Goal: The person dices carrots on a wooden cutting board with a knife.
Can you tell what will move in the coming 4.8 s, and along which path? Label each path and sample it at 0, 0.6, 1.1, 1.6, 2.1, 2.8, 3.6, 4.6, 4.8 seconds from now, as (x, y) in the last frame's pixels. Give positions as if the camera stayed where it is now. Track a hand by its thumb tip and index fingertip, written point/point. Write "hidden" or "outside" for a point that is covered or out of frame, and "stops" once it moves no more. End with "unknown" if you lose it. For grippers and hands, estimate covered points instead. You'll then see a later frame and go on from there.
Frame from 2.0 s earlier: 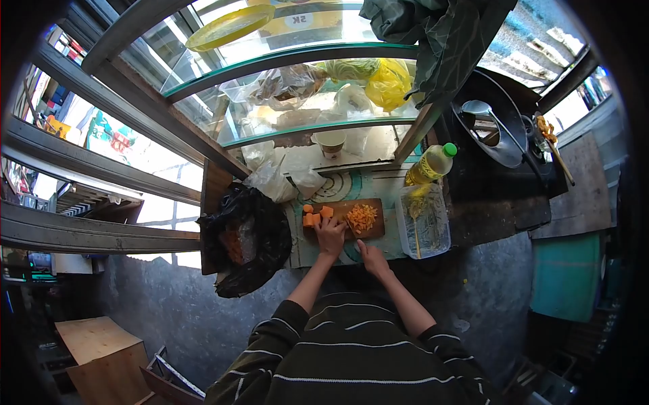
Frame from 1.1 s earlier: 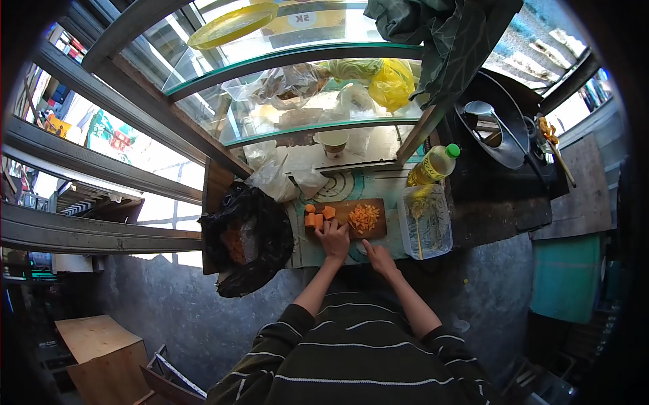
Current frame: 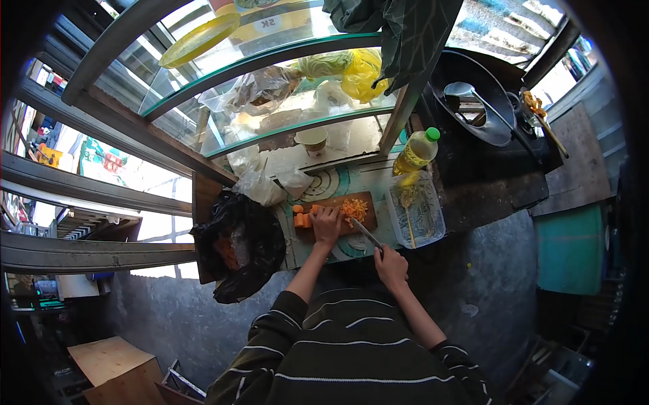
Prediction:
kitchen knife: (368, 235) (382, 223) (367, 208) (360, 210) (347, 236) (348, 240) (346, 240) (344, 237) (344, 235)
left hand: (343, 214)/(339, 206) (341, 228)/(335, 225) (351, 227)/(348, 224) (339, 227)/(336, 224) (327, 227)/(325, 221) (335, 230)/(330, 225) stops
right hand: (376, 249)/(384, 251) (386, 238)/(388, 233) (366, 222)/(369, 219) (361, 226)/(367, 227) (354, 243)/(358, 249) (356, 245)/(359, 259) (354, 246)/(362, 258) stops

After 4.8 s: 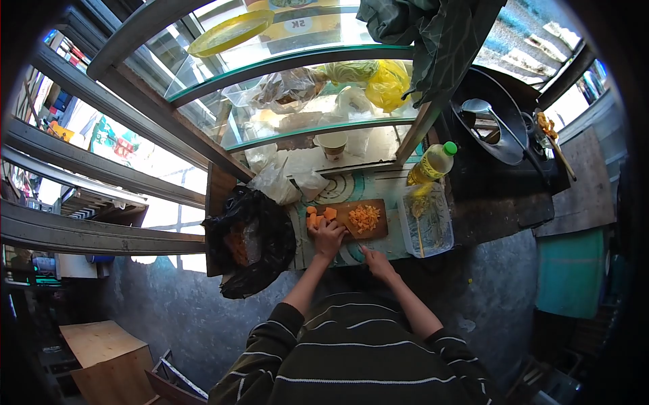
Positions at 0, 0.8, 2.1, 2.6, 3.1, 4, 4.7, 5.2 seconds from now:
kitchen knife: (355, 240) (379, 237) (363, 240) (360, 241) (359, 242) (361, 239) stops
left hand: (346, 232)/(344, 229) (353, 218)/(349, 211) (346, 231)/(340, 219) (350, 233)/(345, 223) (348, 233)/(344, 225) (348, 228)/(348, 223) (356, 227)/(354, 220) (355, 227)/(354, 220)
right hand: (363, 247)/(367, 263) (388, 252)/(394, 256) (370, 241)/(369, 257) (368, 246)/(370, 256) stops

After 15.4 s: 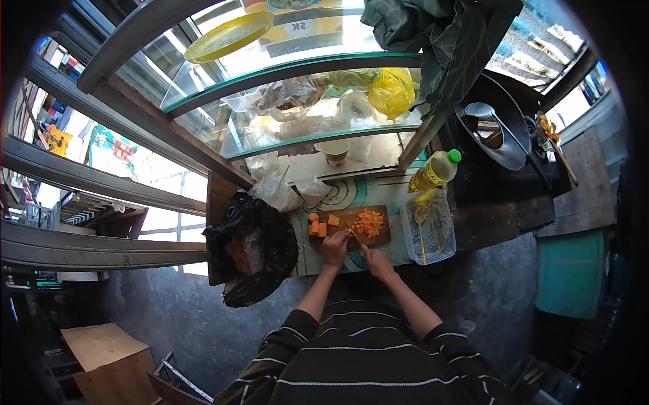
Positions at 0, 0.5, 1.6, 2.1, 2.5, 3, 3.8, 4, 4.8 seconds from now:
right hand: (363, 246)/(367, 258) (371, 245)/(379, 260) (367, 250)/(375, 263) (376, 248)/(378, 260) (374, 252)/(376, 263) (374, 251)/(375, 263) (371, 254)/(373, 269) (371, 255)/(370, 267) (368, 250)/(372, 266)

